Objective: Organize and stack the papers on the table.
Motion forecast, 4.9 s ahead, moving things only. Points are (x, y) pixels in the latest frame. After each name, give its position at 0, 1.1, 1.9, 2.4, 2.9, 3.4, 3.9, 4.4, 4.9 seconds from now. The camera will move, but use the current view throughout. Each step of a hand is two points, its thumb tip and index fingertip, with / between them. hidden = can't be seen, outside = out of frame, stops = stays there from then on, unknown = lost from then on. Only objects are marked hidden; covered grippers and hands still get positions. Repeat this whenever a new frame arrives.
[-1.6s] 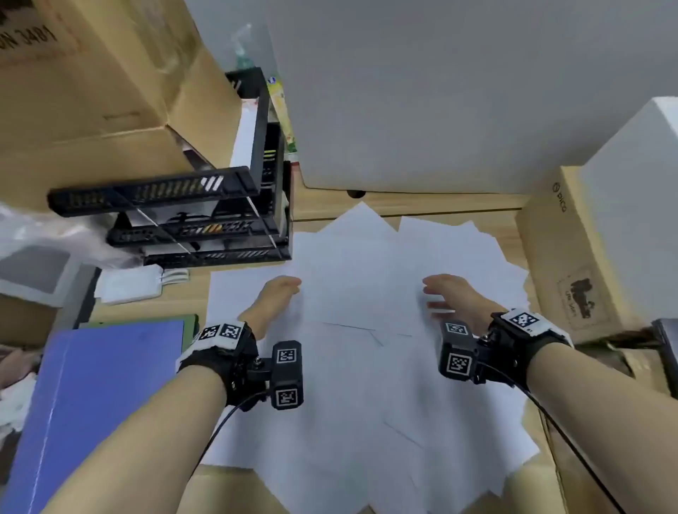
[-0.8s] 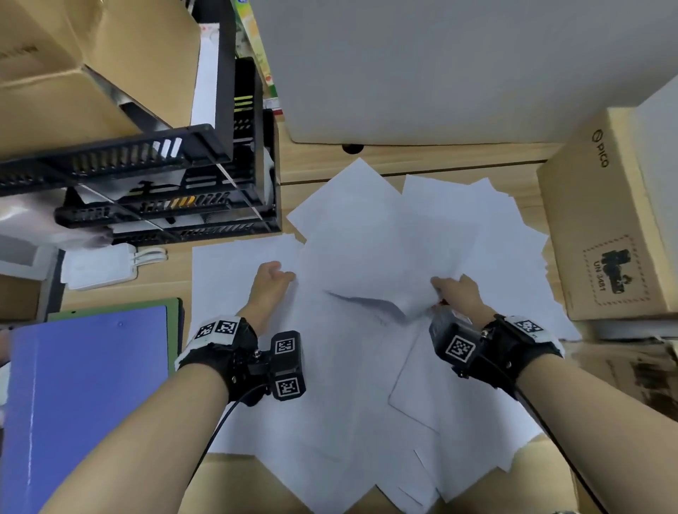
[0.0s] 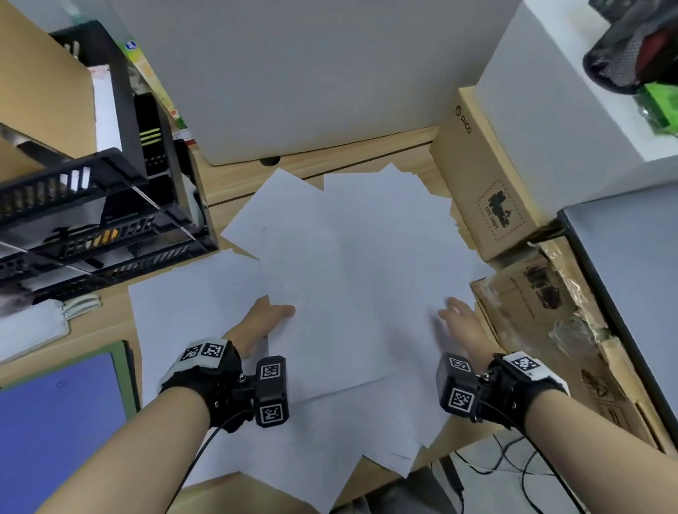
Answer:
stack of white paper sheets: (323, 313) (368, 334) (366, 314) (384, 291) (366, 305) (371, 273) (345, 256) (315, 257) (365, 272)
left hand: (294, 308)/(298, 301) (334, 326)/(334, 317) (328, 305)/(323, 287) (337, 279)/(328, 276) (301, 281)/(312, 283) (301, 285)/(306, 266) (257, 272)/(264, 257) (269, 258)/(254, 244) (268, 281)/(270, 261)
right hand: (439, 312)/(444, 300) (412, 334)/(421, 338) (409, 318)/(410, 318) (427, 268)/(419, 254) (414, 300)/(410, 293) (421, 267)/(418, 265) (390, 251)/(383, 248) (346, 240)/(349, 237) (407, 250)/(404, 245)

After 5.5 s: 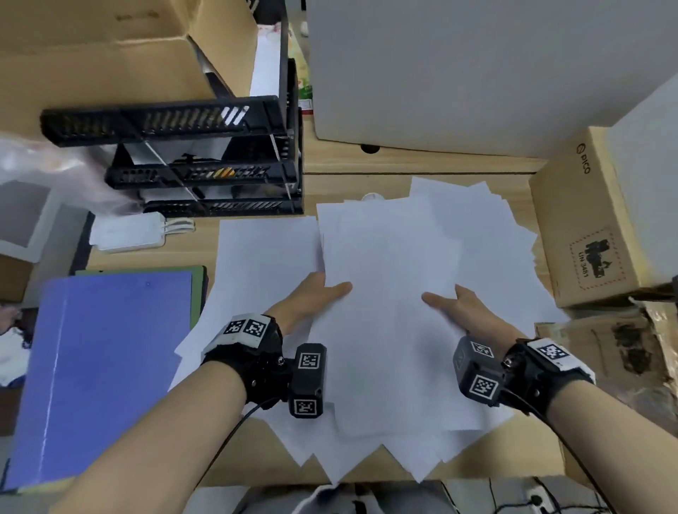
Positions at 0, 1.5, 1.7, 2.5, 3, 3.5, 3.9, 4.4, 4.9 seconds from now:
stack of white paper sheets: (390, 313) (323, 347) (318, 363) (325, 325) (352, 310) (357, 313) (359, 311) (364, 296) (354, 305)
left hand: (352, 283)/(354, 281) (206, 359)/(210, 359) (210, 355)/(209, 357) (268, 295)/(265, 301) (303, 284)/(310, 272) (295, 295)/(272, 259) (300, 291)/(273, 248) (301, 259)/(308, 255) (318, 276)/(319, 271)
right hand: (426, 296)/(429, 295) (357, 299)/(351, 295) (349, 315)/(343, 314) (363, 286)/(356, 283) (385, 284)/(383, 284) (395, 291)/(393, 289) (394, 294)/(391, 295) (399, 276)/(399, 275) (394, 277)/(399, 280)

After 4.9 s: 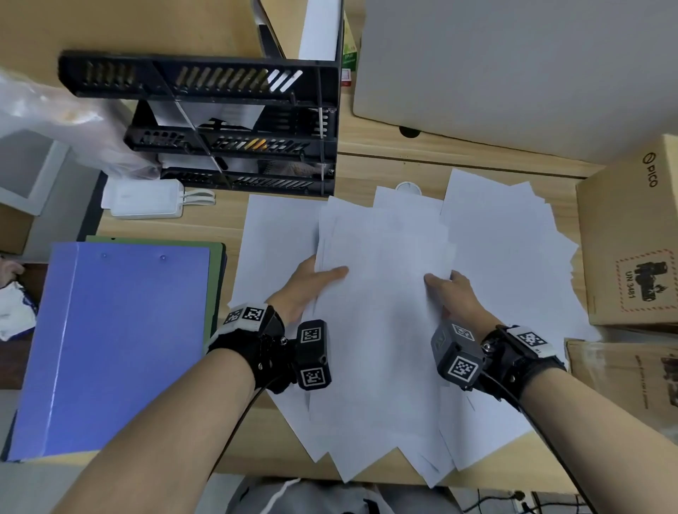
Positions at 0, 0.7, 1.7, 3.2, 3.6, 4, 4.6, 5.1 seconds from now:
stack of white paper sheets: (381, 302) (389, 204) (390, 217) (494, 260) (477, 257) (461, 264) (467, 273) (475, 282)
left hand: (348, 269)/(347, 262) (357, 215)/(348, 187) (328, 227)/(336, 200) (463, 224)/(444, 206) (450, 225)/(449, 212) (427, 230)/(435, 215) (436, 234)/(434, 226) (456, 245)/(451, 234)
right hand: (427, 277)/(431, 280) (436, 227)/(430, 205) (449, 241)/(437, 218) (541, 263)/(531, 254) (532, 258)/(525, 243) (520, 223)/(523, 215) (528, 269)/(530, 261) (523, 270)/(526, 261)

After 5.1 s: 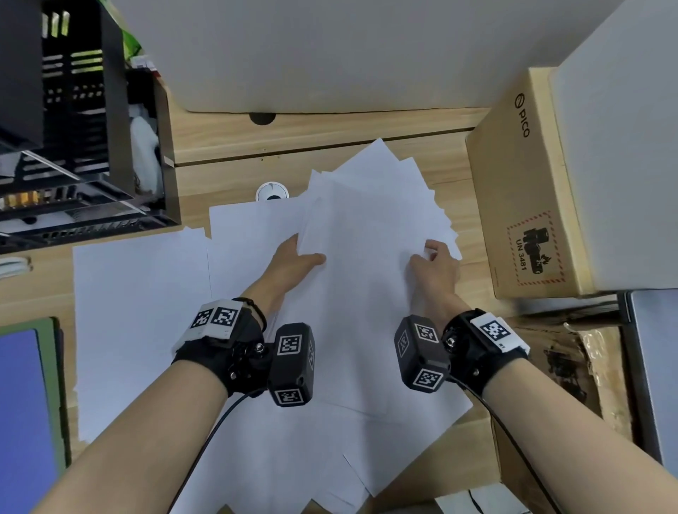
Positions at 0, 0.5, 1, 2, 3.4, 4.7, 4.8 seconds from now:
stack of white paper sheets: (362, 286) (357, 298) (359, 304) (338, 199) (334, 222) (378, 259) (377, 258)
left hand: (326, 254)/(323, 239) (324, 256)/(327, 241) (338, 264)/(333, 256) (274, 224)/(263, 191) (251, 205)/(271, 208) (319, 230)/(324, 190) (325, 231)/(327, 190)
right hand: (414, 258)/(420, 244) (405, 260)/(431, 250) (399, 266)/(415, 254) (395, 227)/(388, 210) (402, 198)/(405, 163) (425, 244)/(414, 236) (424, 245)/(413, 238)

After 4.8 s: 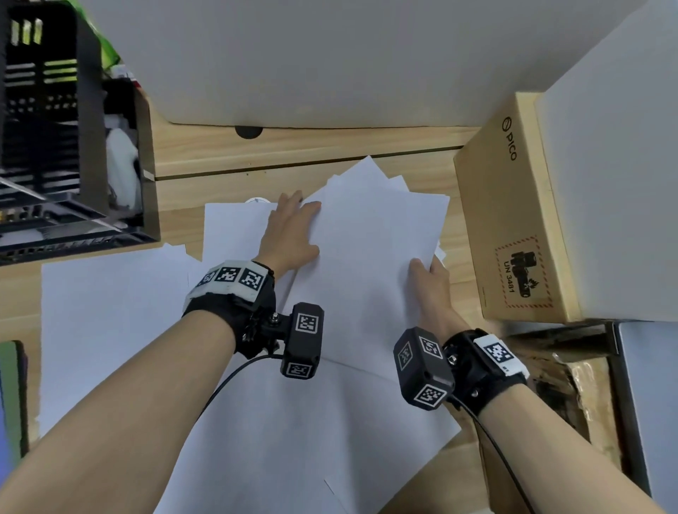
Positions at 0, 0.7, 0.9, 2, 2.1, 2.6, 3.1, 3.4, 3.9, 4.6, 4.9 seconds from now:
stack of white paper sheets: (366, 278) (373, 272) (388, 261) (367, 194) (360, 176) (335, 116) (307, 158) (297, 216) (298, 226) stops
left hand: (312, 249)/(315, 207) (321, 250)/(308, 228) (317, 238)/(312, 227) (329, 213)/(322, 195) (323, 198)/(316, 175) (282, 174)/(259, 135) (253, 204)/(233, 170) (240, 234)/(215, 194) (205, 247)/(201, 221) (194, 238)/(213, 216) (215, 272)/(232, 252)
right hand: (413, 265)/(401, 258) (414, 265)/(414, 244) (437, 263)/(445, 246) (406, 210)/(406, 231) (405, 207)/(399, 220) (402, 177)/(408, 165) (392, 218)/(385, 199) (374, 240)/(366, 210) (364, 260)/(353, 236) (371, 256)/(360, 241) (366, 254)/(354, 238)

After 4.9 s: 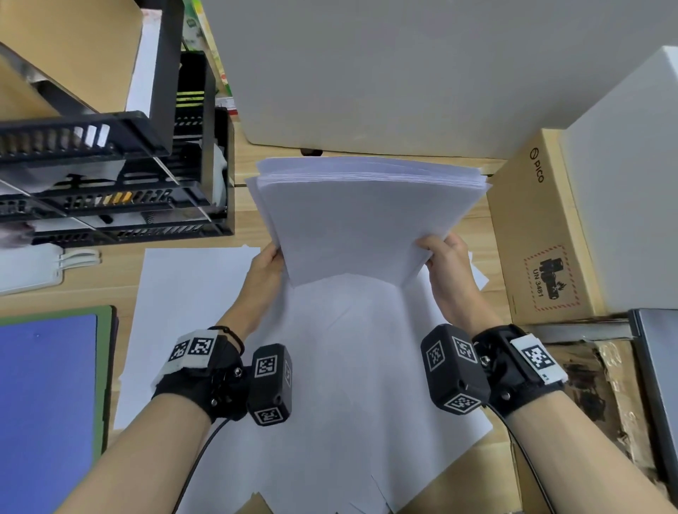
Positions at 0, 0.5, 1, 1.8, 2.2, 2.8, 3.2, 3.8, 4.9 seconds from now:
stack of white paper sheets: (360, 220) (364, 218) (350, 191) (278, 287) (280, 293) (307, 272) (321, 272) (387, 285) (389, 271)
left hand: (290, 254)/(307, 237) (295, 247)/(304, 218) (283, 208)/(292, 189) (184, 298)/(131, 279) (208, 282)/(206, 277) (241, 228)/(266, 233) (276, 258)/(273, 246) (317, 265)/(314, 244) (272, 331)/(250, 273)
right hand: (417, 245)/(409, 230) (412, 247)/(401, 228) (403, 207)/(391, 205) (318, 285)/(311, 280) (317, 285)/(312, 279) (346, 274)/(338, 277) (362, 273)/(360, 260) (420, 283)/(424, 283) (406, 273)/(411, 267)

